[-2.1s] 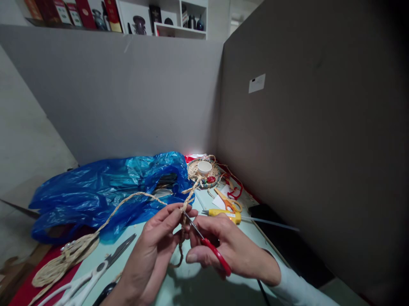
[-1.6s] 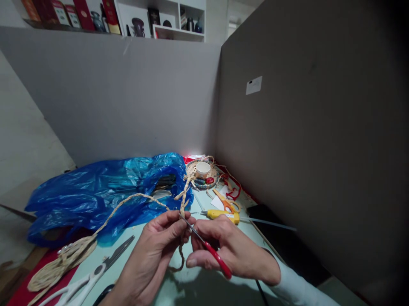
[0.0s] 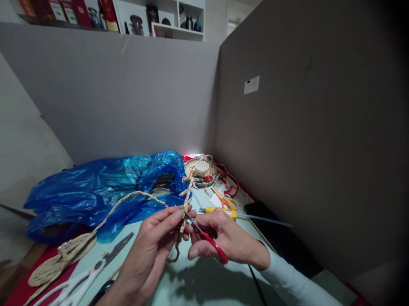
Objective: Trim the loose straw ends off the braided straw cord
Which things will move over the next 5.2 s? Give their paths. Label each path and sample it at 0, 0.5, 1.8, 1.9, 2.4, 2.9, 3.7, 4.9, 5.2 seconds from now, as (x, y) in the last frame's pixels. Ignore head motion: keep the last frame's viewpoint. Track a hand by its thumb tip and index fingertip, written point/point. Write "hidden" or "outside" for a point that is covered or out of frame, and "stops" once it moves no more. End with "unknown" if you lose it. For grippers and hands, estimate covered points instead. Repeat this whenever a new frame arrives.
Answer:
red-handled scissors: (206, 237) (204, 236) (223, 205) (225, 210) (230, 210) (217, 238) (214, 240) (211, 237) (215, 221)
braided straw cord: (185, 212) (184, 214) (199, 219) (198, 222) (188, 211) (183, 211) (183, 211) (190, 213) (193, 215)
left hand: (187, 210)/(191, 207) (194, 215)/(193, 212) (188, 238)/(194, 242) (189, 226)/(188, 217) (194, 218)/(196, 223) (184, 222)/(190, 216) (186, 219)/(188, 210) (188, 218)/(191, 217) (189, 220)/(192, 218)
right hand: (187, 266)/(195, 248) (186, 263)/(196, 249) (202, 210)/(204, 203) (202, 217)/(203, 206) (208, 215)/(207, 190) (202, 266)/(208, 251) (203, 271)/(205, 254) (195, 259)/(197, 251) (199, 236)/(206, 241)

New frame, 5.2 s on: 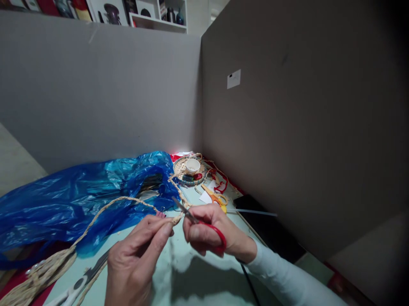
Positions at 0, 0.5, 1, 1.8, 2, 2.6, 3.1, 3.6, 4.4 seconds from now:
red-handled scissors: (199, 224) (209, 204) (213, 197) (196, 227) (196, 229) (193, 230) (191, 227) (213, 210) (212, 218)
braided straw cord: (177, 219) (181, 221) (187, 213) (176, 215) (177, 217) (178, 223) (177, 218) (179, 218) (188, 220)
left hand: (173, 225)/(176, 222) (163, 226)/(168, 224) unknown
right hand: (181, 242)/(192, 245) (190, 207)/(191, 207) (197, 199)/(200, 204) (192, 224)/(196, 223) (191, 225)/(197, 225) (191, 221)/(197, 226) (193, 219)/(196, 224) (192, 213)/(190, 190) (194, 216)/(189, 206)

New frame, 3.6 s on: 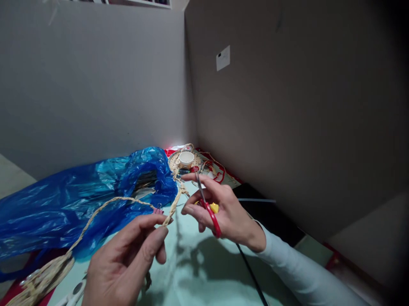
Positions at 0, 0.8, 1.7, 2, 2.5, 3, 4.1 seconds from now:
red-handled scissors: (206, 205) (205, 213) (187, 223) (185, 222) (182, 226) (182, 229) (186, 235)
braided straw cord: (171, 216) (179, 218) (174, 220) (175, 221) (171, 225) (172, 229) (173, 223)
left hand: (163, 228)/(165, 223) (186, 231)/(184, 249) (177, 225)/(178, 219) (174, 230)/(175, 226) (171, 232)/(171, 235) (173, 234)/(172, 246) (171, 226)/(169, 225)
right hand: (183, 210)/(181, 186) (185, 213)/(179, 203) (183, 217)/(187, 217) (183, 214)/(190, 220) (180, 219)/(191, 227) (175, 227)/(190, 228) (173, 244)/(189, 232)

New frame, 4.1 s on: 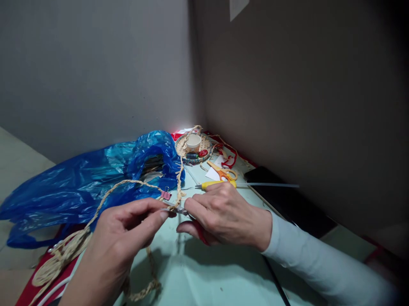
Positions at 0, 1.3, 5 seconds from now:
red-handled scissors: (192, 219) (199, 224) (240, 149)
left hand: (174, 209)/(173, 208) (176, 205)/(181, 225) unknown
right hand: (177, 228)/(195, 216) (177, 248)/(197, 222) (228, 147)/(229, 141)

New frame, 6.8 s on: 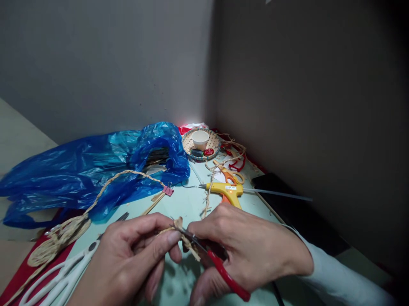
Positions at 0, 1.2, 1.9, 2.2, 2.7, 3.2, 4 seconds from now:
red-handled scissors: (210, 254) (200, 260) (202, 261) (200, 259) (199, 243) (195, 227) (227, 199)
braided straw cord: (182, 234) (177, 243) (176, 246) (175, 248) (175, 248) (171, 221) (181, 236)
left hand: (186, 231)/(179, 251) (184, 241)/(169, 267) (184, 239)/(171, 258) (181, 239)/(167, 262) (180, 234)/(169, 254) (160, 219)/(164, 210) (172, 244)/(172, 235)
right hand: outside/(196, 261) outside/(196, 259) outside/(202, 258) outside/(198, 257) (179, 293)/(189, 251) (190, 234)/(191, 233) (199, 198)/(200, 196)

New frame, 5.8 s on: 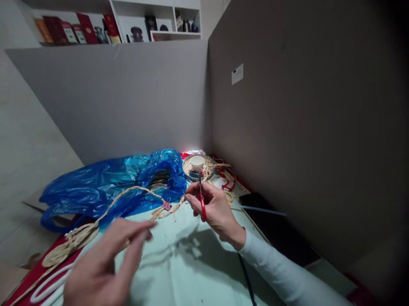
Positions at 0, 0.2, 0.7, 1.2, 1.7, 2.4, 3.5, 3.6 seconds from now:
red-handled scissors: (202, 199) (202, 201) (201, 201) (199, 213) (191, 219) (186, 243) stops
braided straw cord: (171, 212) (169, 214) (172, 214) (169, 215) (162, 214) (164, 229) (165, 233) (165, 233)
left hand: (139, 222)/(145, 218) (157, 211)/(160, 213) (166, 221)/(168, 225) (162, 215)/(164, 221) (159, 210)/(158, 214) (168, 223)/(163, 237) (167, 228)/(164, 238) (168, 228)/(165, 237)
right hand: (185, 197)/(186, 197) (183, 200)/(185, 199) (179, 202)/(184, 200) (179, 209)/(181, 210) (173, 221)/(174, 220) (177, 249)/(183, 241) (173, 247)/(188, 242) (173, 245)/(188, 243)

